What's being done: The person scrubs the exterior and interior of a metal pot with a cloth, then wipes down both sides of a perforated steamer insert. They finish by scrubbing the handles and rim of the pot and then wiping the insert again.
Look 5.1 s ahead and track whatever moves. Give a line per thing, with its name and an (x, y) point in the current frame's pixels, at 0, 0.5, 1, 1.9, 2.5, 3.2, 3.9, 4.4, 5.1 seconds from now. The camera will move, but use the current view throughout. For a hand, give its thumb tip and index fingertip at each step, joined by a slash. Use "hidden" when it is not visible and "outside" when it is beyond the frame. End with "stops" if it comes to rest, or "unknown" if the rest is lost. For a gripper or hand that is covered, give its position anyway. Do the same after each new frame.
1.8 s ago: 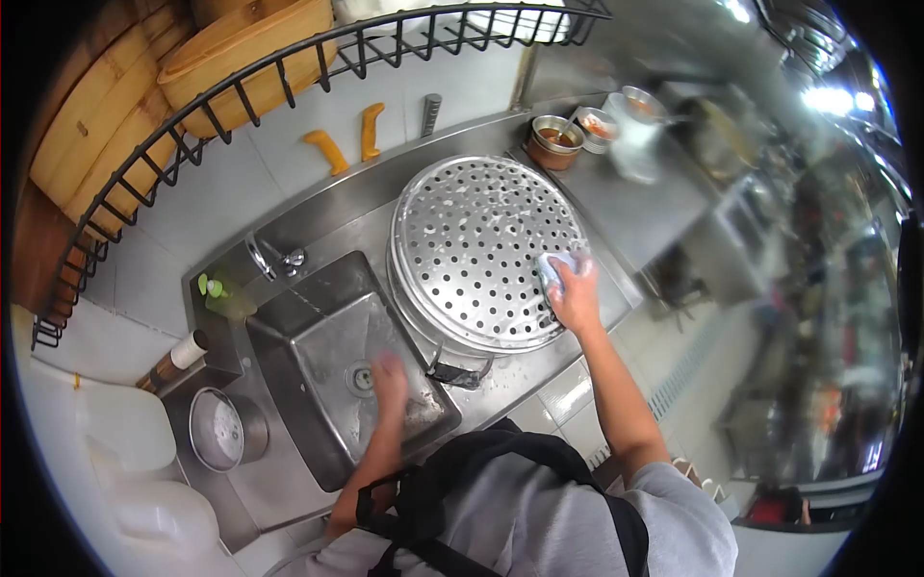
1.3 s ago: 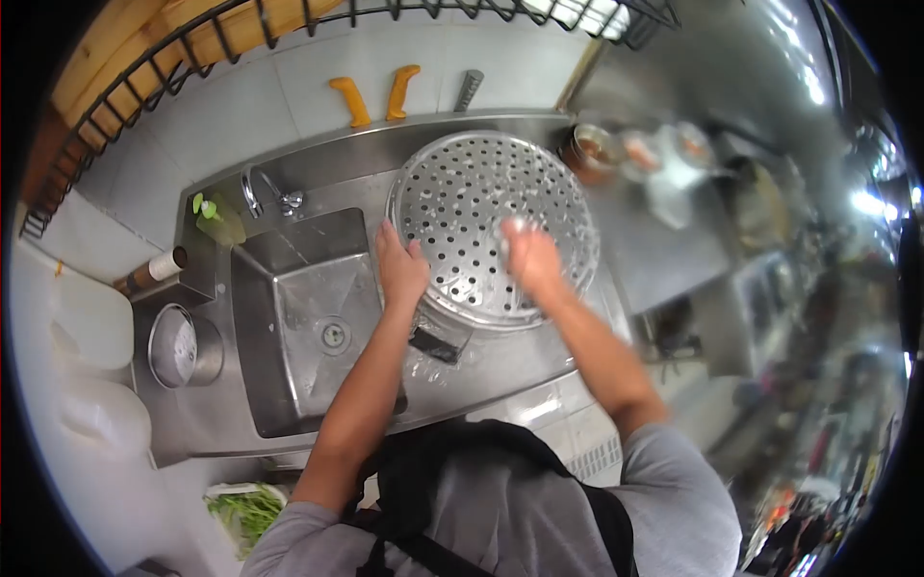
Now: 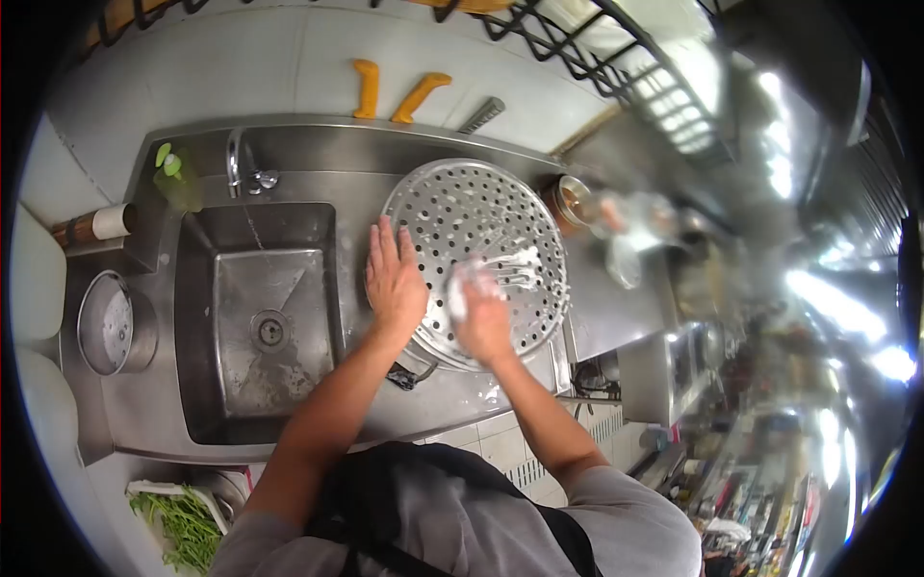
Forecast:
light blue cloth: (463, 290) (401, 236) (502, 226) (532, 318) (541, 330) (471, 214) (375, 232) (346, 287) (347, 264)
perforated metal steamer pot: (475, 263) (465, 259) (488, 276) (432, 315) (435, 307) (427, 306) stops
left hand: (409, 262)/(399, 224) (382, 263)/(365, 227) (463, 326)/(458, 288) (345, 318)/(324, 284) (440, 338)/(434, 292) (445, 347)/(436, 295) (444, 347)/(429, 295) stops
right hand: (459, 302)/(459, 260) (409, 244)/(395, 214) (503, 235)/(505, 217) (521, 324)/(540, 305) (565, 324)/(572, 320) (473, 220)/(479, 207) (375, 236)/(373, 219) (355, 278)/(342, 263) (358, 257)/(347, 239)

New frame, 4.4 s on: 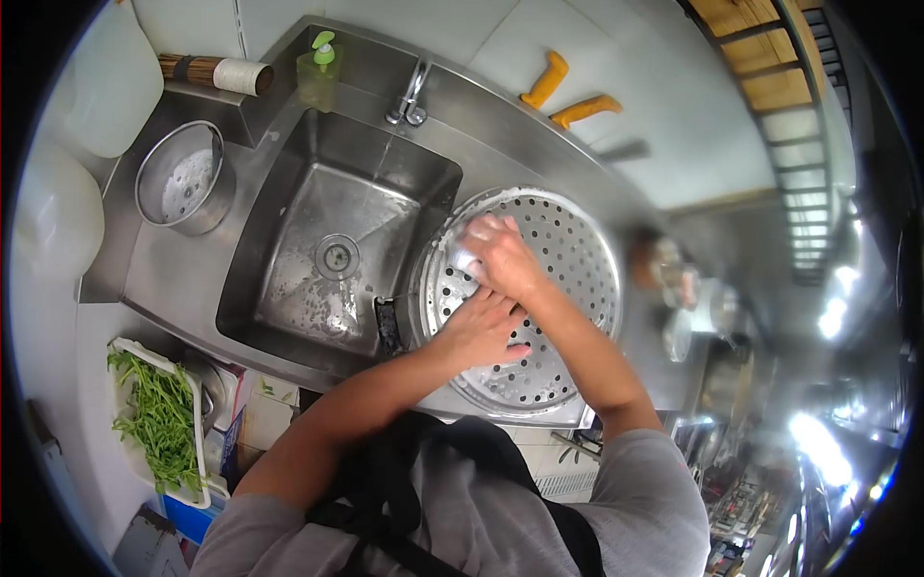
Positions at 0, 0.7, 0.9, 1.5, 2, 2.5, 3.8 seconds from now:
light blue cloth: (465, 251) (472, 230) (529, 199) (608, 327) (609, 345) (525, 392) (484, 220)
left hand: (527, 343)/(532, 292) (526, 342)/(530, 291) (526, 344)/(530, 291) (533, 345)/(543, 294) (530, 346)/(547, 303) (466, 249)/(459, 206) (399, 296)/(405, 289)
right hand: (477, 246)/(472, 227) (486, 229)/(484, 207) (531, 206)/(536, 193) (608, 335)/(617, 329) (603, 356)/(611, 352) (514, 407)/(520, 390) (480, 225)/(495, 214)

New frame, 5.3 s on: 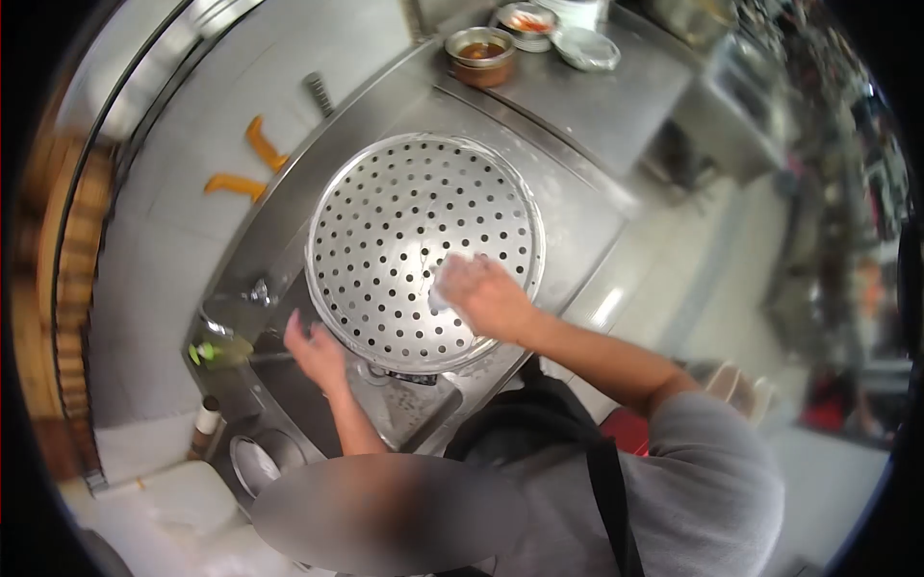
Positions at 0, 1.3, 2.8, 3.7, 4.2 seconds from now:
light blue cloth: (443, 286) (526, 256) (344, 185) (576, 261) (559, 182)
perforated metal steamer pot: (426, 251) (420, 246) (412, 272) (470, 260) (450, 250)
left hand: (313, 323)/(294, 310) (429, 228)/(396, 197) (384, 360)/(393, 360) (467, 241)/(446, 211) (479, 241)/(456, 206)
right hand: (463, 299)/(443, 280) (525, 272)/(528, 243) (329, 189)/(333, 170) (577, 258)/(582, 247) (553, 180)/(545, 165)

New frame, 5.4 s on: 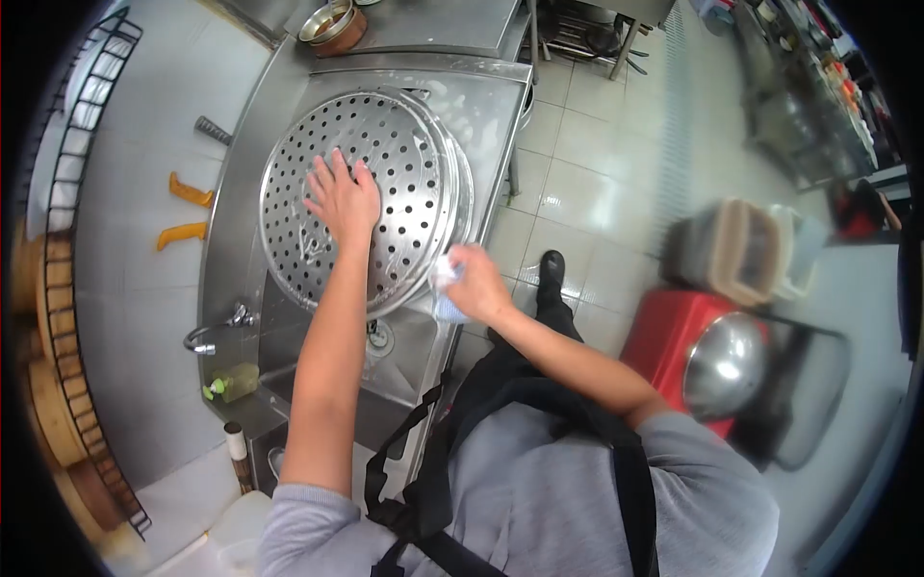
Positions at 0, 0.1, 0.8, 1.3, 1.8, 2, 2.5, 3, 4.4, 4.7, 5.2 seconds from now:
light blue cloth: (448, 288) (453, 295) (432, 274) (339, 333) (427, 311) (423, 306) (338, 333) (285, 295) (465, 78) (385, 218) (319, 518)
perforated metal steamer pot: (360, 201) (358, 202) (348, 212) (292, 290) (326, 252) (330, 238) (330, 215) (340, 199) (352, 184) stops
left hand: (357, 163)/(330, 148) (357, 172)/(331, 153) (338, 246)/(311, 226) (335, 350)/(308, 344) (406, 320)/(391, 327) (402, 315)/(389, 327) (325, 329)/(310, 330) (277, 287)/(268, 273) (468, 85)/(473, 43) (380, 242)/(342, 212) (325, 524)/(306, 533)
right hand: (440, 276)/(450, 265) (446, 283)/(454, 269) (436, 296)/(428, 285) (327, 336)/(322, 325) (405, 293)/(374, 291) (415, 286)/(383, 297) (419, 283)/(387, 292) (382, 171)/(362, 135) (520, 147)/(558, 92) (463, 199)/(439, 149) (401, 282)/(364, 254)

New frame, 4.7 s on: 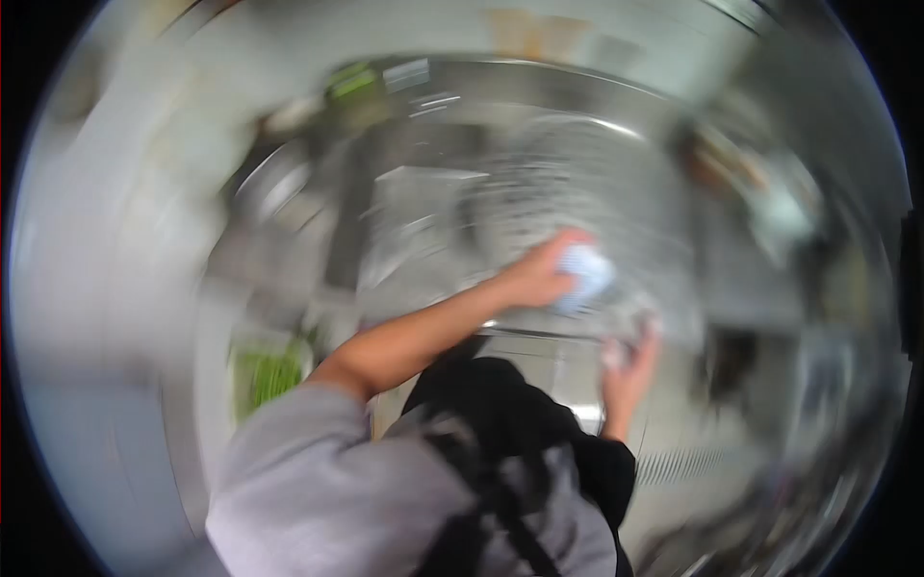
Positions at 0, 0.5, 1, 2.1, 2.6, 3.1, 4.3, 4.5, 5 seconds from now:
light blue cloth: (582, 276) (246, 232) (279, 191) stops
perforated metal steamer pot: (570, 216) (570, 216) (570, 216) (584, 215) (580, 208) (580, 207) (589, 198) stops
dark scouring pad: hidden (254, 189) hidden (601, 274) (613, 191) hidden hidden hidden hidden
left hand: (564, 276)/(586, 239) (239, 241)/(222, 221) (297, 163)/(296, 168) (556, 182)/(551, 150) (553, 181)/(551, 147) (540, 168)/(540, 141) (506, 157)/(506, 133) stops
right hand: (605, 339)/(642, 311) (526, 296)/(547, 259) (505, 334)/(538, 313) (561, 290)/(588, 265) (580, 207)/(624, 192) (530, 215)/(558, 182) (576, 130)/(598, 112) (523, 184)/(529, 152) (566, 131)/(578, 113)

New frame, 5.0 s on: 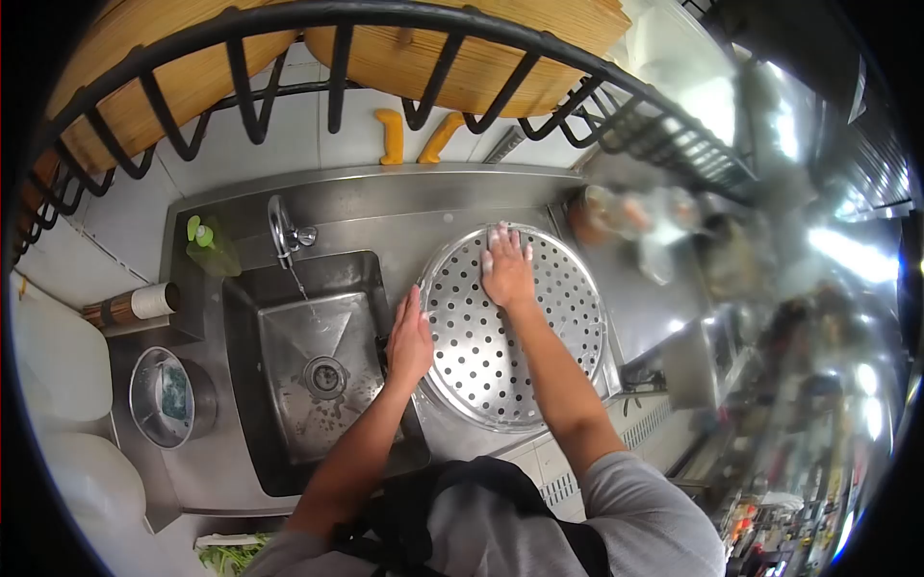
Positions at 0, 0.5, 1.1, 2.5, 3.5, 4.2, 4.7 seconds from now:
perforated metal steamer pot: (511, 325) (512, 326) (516, 328) (505, 332) (538, 343) (550, 345) hidden
dark scouring pad: hidden hidden hidden (477, 373) (533, 391) (602, 365) hidden
left hand: (423, 312)/(413, 283) (421, 313)/(411, 285) (424, 320)/(416, 290) (390, 353)/(373, 330) (514, 322)/(516, 296) (551, 341)/(557, 308) unknown
right hand: (476, 258)/(484, 230) (433, 303)/(434, 266) (561, 280)/(584, 258) (450, 419)/(468, 371) (498, 420)/(529, 382) (599, 367)/(614, 351) (582, 393)/(605, 375)

